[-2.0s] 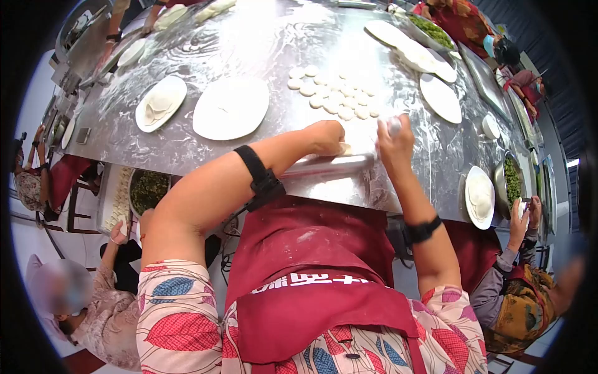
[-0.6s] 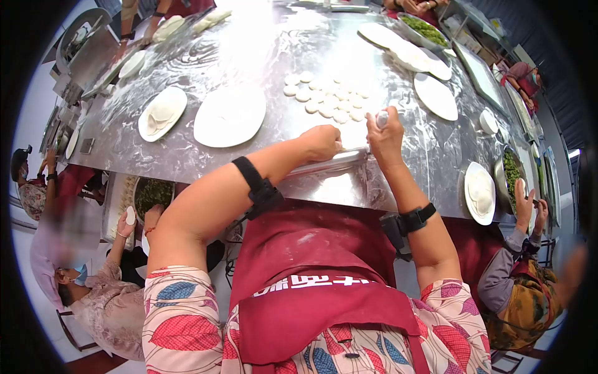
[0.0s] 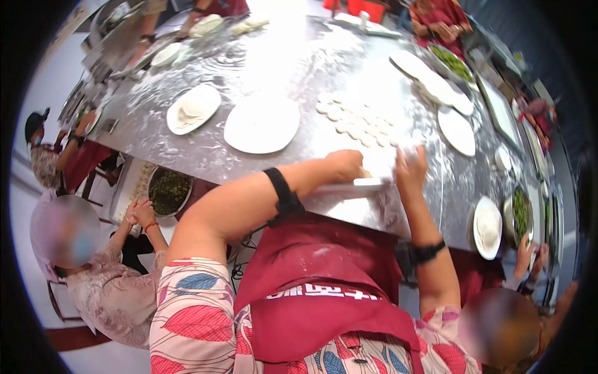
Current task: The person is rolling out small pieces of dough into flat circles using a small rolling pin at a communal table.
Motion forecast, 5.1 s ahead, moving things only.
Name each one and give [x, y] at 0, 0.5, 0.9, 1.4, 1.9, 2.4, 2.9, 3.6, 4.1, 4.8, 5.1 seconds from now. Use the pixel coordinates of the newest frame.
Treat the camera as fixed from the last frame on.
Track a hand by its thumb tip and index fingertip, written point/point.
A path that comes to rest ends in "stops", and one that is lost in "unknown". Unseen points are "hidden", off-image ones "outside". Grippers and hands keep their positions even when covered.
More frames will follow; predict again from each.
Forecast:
metal rolling pin with handle: [348, 186] [340, 205] [342, 207] [342, 205] [348, 210] [348, 209] [346, 209] [351, 184] [353, 183] [345, 212] [350, 187]
round piece of dough: [364, 173] [265, 120] stops
round piece of dough: [368, 140] [368, 140] [368, 140] [368, 140] [361, 187] [358, 191] [357, 192] [359, 173] [361, 172] [352, 187] [359, 176]
left hand: [363, 174]/[356, 171] [273, 99]/[265, 87] [335, 104]/[329, 91] [338, 146]/[346, 134] [364, 185]/[363, 176] [353, 183]/[353, 180] [350, 187]/[349, 184] [354, 172]/[352, 172] [357, 172]/[353, 171] [351, 179]/[348, 175] [358, 178]/[353, 174]
right hand: [400, 149]/[407, 147] [405, 188]/[413, 191] [404, 190]/[411, 194] [404, 185]/[412, 188] [405, 192]/[412, 196] [405, 187]/[413, 190] [404, 188]/[412, 188] [396, 147]/[405, 149] [395, 145]/[405, 145] [404, 195]/[413, 198] [398, 152]/[407, 154]

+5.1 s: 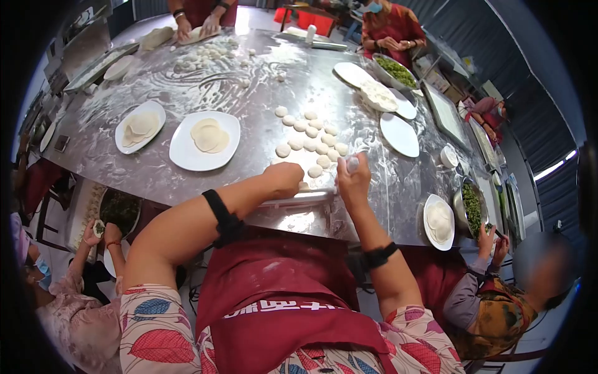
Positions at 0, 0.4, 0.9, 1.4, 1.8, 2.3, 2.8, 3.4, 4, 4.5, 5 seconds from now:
metal rolling pin with handle: [294, 198] [292, 220] [292, 220] [292, 219] [291, 223] [294, 219] [287, 216] [287, 195] stops
round piece of dough: [302, 187] [300, 198] [302, 199] [302, 198] [300, 197] [308, 201] [219, 143] [214, 137] stops
left hand: [301, 188]/[296, 185] [295, 192]/[295, 193] [299, 192]/[299, 190] [298, 190]/[297, 190] [298, 184]/[299, 183] [304, 197]/[303, 193] [233, 134]/[230, 121] [271, 180]/[270, 167] [268, 179]/[268, 169] [269, 181]/[265, 173] [266, 176]/[261, 168]
right hand: [339, 161]/[348, 161] [347, 195]/[355, 198] [348, 195]/[356, 197] [347, 191]/[355, 192] [348, 196]/[356, 197] [349, 190]/[357, 194] [348, 195]/[356, 199] [280, 359]/[253, 324] outside/[231, 361] [257, 368]/[214, 340] [324, 317]/[265, 286]

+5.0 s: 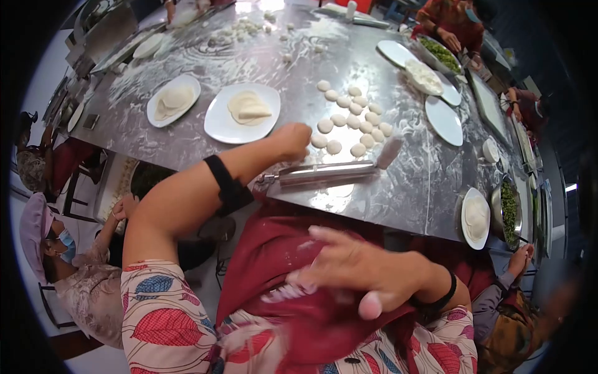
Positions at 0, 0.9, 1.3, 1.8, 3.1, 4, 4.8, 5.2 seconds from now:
metal rolling pin with handle: [327, 173] [330, 195] [334, 198] [329, 200] [334, 198] [334, 191] [335, 177] [330, 196]
round piece of dough: [319, 141] [333, 177] [336, 174] [338, 177] [342, 176] [346, 172] [345, 168] [341, 175]
left hand: [306, 152]/[301, 144] [334, 170]/[333, 164] [335, 160]/[334, 159] [332, 170]/[332, 167] [337, 165]/[335, 163] [340, 167]/[339, 165] [342, 163]/[341, 160] [336, 170]/[336, 168]
right hand: [356, 315]/[297, 272] [394, 171]/[399, 170] [393, 175]/[398, 176] [392, 173]/[398, 172] [394, 174]/[398, 173] [391, 158]/[399, 158] [386, 142]/[395, 141] [391, 173]/[398, 175]

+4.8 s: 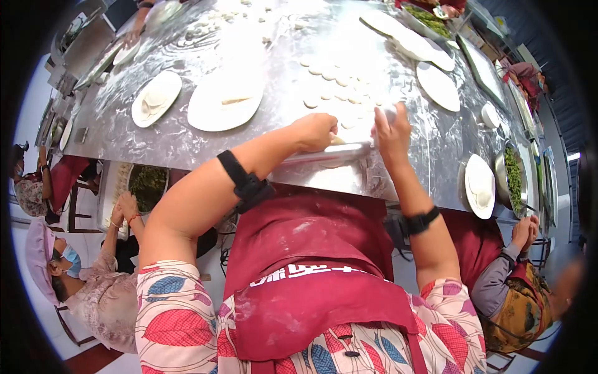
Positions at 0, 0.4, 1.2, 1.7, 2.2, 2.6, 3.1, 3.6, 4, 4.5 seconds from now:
metal rolling pin with handle: [327, 152] [323, 172] [326, 172] [315, 177] stops
round piece of dough: [336, 141] [328, 148] [322, 150] [177, 106] [171, 103] [167, 101] [161, 98] stops
left hand: [332, 136]/[331, 133] [326, 145]/[327, 143] [330, 150]/[326, 144] [215, 88]/[210, 82] [232, 88]/[232, 83] [233, 92]/[232, 89] [241, 92]/[241, 89] [249, 94]/[250, 89] [253, 94]/[252, 90] [234, 82]/[233, 80]
right hand: [376, 109]/[385, 108] [385, 142]/[393, 143] [387, 138]/[395, 137] [391, 156]/[395, 158] stops

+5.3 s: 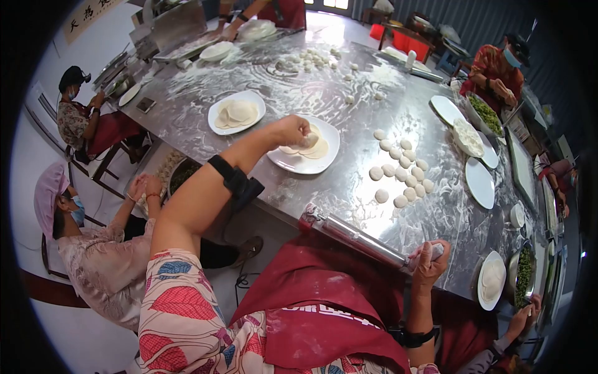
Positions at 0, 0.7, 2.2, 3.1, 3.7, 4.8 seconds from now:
metal rolling pin with handle: [364, 241] [363, 241] [361, 242] [370, 244] [374, 247] [371, 228]
round piece of dough: [381, 195] [381, 195] [381, 195] [383, 199] [377, 225] [382, 219]
left hand: [305, 147]/[306, 139] [301, 140]/[300, 132] [323, 188]/[327, 162] [385, 200]/[383, 189] [378, 219]/[378, 213] [379, 213]/[378, 211]
right hand: [430, 242]/[430, 244] [430, 242]/[431, 244] [428, 245]/[431, 244] [428, 245]/[431, 247] [429, 241]/[432, 243] [428, 204]/[435, 205]

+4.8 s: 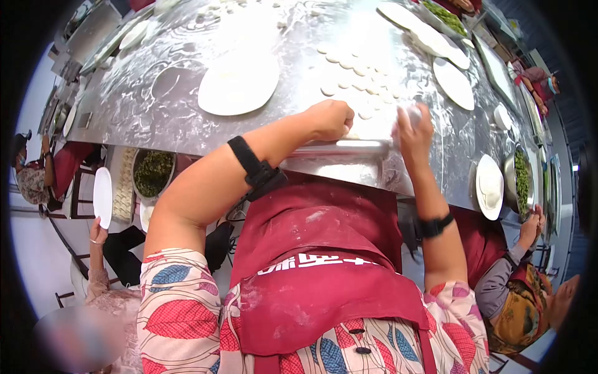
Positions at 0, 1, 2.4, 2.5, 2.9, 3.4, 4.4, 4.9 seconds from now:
metal rolling pin with handle: [338, 149] [343, 139] [345, 141] [345, 145] [343, 141] [332, 166] [334, 166] [341, 150]
round piece of dough: [349, 137] [351, 126] [354, 131] [358, 135] [348, 151] [303, 103] [251, 71] [251, 71]
round piece of dough: [328, 89] [328, 89] [328, 89] [328, 89] [328, 89] [328, 89] [333, 106] [352, 138]
left hand: [343, 130]/[341, 128] [349, 123]/[345, 122] [352, 129]/[350, 126] [355, 128]/[352, 124] [347, 126]/[344, 123] [309, 99]/[308, 93] [336, 108]/[332, 92] [350, 133]/[348, 129]
right hand: [398, 108]/[407, 108] [391, 93]/[402, 94] [395, 99]/[405, 98] [396, 99]/[406, 99] [395, 97]/[404, 98] [408, 143]/[413, 147] [410, 144]/[412, 143] [401, 107]/[404, 114]

